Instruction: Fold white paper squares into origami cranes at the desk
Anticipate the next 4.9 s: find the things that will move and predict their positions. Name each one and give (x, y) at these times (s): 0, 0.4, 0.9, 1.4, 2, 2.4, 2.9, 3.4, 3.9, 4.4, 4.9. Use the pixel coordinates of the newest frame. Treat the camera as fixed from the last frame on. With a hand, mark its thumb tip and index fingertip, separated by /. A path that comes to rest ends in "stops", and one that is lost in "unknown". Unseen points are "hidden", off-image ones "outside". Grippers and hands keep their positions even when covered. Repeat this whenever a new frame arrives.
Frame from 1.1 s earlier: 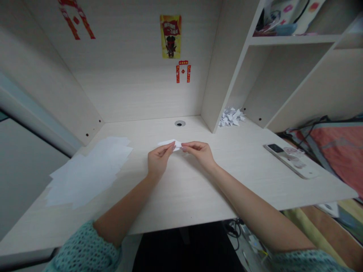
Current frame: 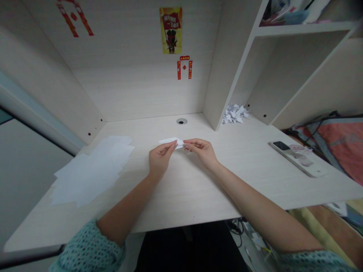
left hand: (176, 147)/(176, 142) (175, 146)/(176, 142) (176, 146)/(176, 142) (176, 146)/(176, 142) (177, 147)/(177, 143) (176, 146)/(177, 143) (179, 148)/(166, 133) (178, 147)/(168, 136) (178, 148)/(167, 133) stops

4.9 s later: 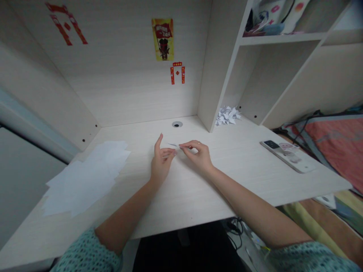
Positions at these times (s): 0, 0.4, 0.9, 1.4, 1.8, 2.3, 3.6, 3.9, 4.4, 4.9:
left hand: (175, 153)/(161, 136) (174, 153)/(175, 147) (175, 153)/(176, 148) (174, 152)/(175, 150) (173, 151)/(174, 149) (174, 152)/(174, 147) stops

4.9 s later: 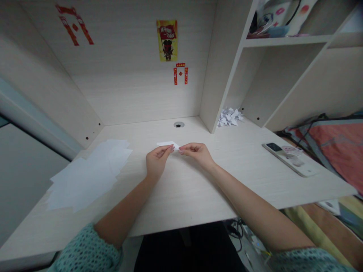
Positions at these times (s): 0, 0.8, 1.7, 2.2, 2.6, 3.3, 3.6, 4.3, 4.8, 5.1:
left hand: (173, 149)/(173, 146) (173, 149)/(172, 146) (173, 148)/(173, 146) (173, 149)/(172, 146) (174, 149)/(173, 146) (174, 150)/(175, 148) (174, 150)/(170, 140) (172, 148)/(162, 137) stops

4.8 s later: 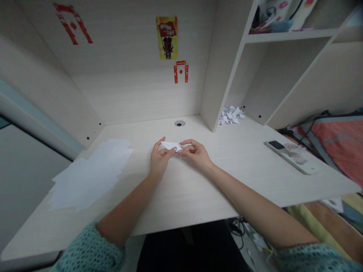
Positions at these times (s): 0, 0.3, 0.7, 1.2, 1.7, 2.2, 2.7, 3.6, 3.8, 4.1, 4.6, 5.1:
folded white origami paper: (171, 146) (169, 145) (170, 145) (182, 155) (182, 154) (181, 147) stops
left hand: (176, 149)/(165, 138) (173, 146)/(163, 138) (173, 147)/(163, 139) (180, 157)/(173, 137) (179, 154)/(180, 145) (176, 150)/(175, 144) (176, 149)/(172, 139) (178, 151)/(178, 148) stops
right hand: (180, 152)/(181, 146) (179, 153)/(181, 147) (179, 155)/(180, 145) (180, 154)/(181, 141) (185, 148)/(184, 142) (188, 143)/(188, 133) (181, 153)/(177, 144) (184, 147)/(183, 148) stops

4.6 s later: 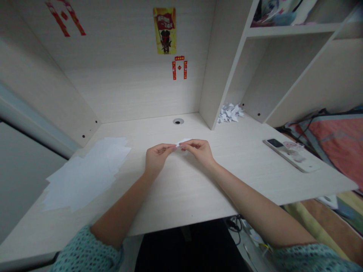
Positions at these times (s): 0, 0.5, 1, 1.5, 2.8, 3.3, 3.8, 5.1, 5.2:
left hand: (176, 148)/(175, 147) (176, 149)/(174, 147) (175, 147)/(173, 141) (175, 147)/(174, 143) (176, 148)/(174, 147) (177, 149)/(174, 148) (179, 152)/(178, 152) (182, 153)/(182, 157) (182, 153)/(182, 157)
right hand: (182, 146)/(181, 146) (182, 144)/(181, 145) (182, 146)/(181, 145) (182, 145)/(181, 145) (181, 147)/(181, 144) (181, 147)/(182, 144) (183, 146)/(191, 144) (181, 148)/(183, 137) (182, 147)/(185, 136)

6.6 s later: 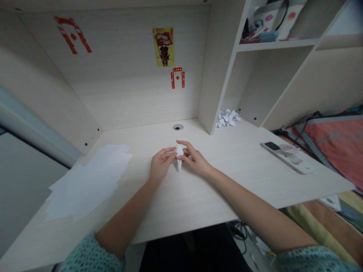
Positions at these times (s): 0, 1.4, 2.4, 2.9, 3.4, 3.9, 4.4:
folded white origami paper: (180, 156) (175, 152) (176, 150) (176, 150) (176, 150) (175, 150) (174, 154)
left hand: (176, 155)/(175, 149) (175, 154)/(168, 147) (177, 156)/(175, 147) (177, 157)/(175, 149) (178, 156)/(177, 150) (179, 156)/(177, 148) (177, 156)/(177, 155)
right hand: (180, 158)/(178, 142) (182, 153)/(179, 150) (182, 153)/(181, 154) stops

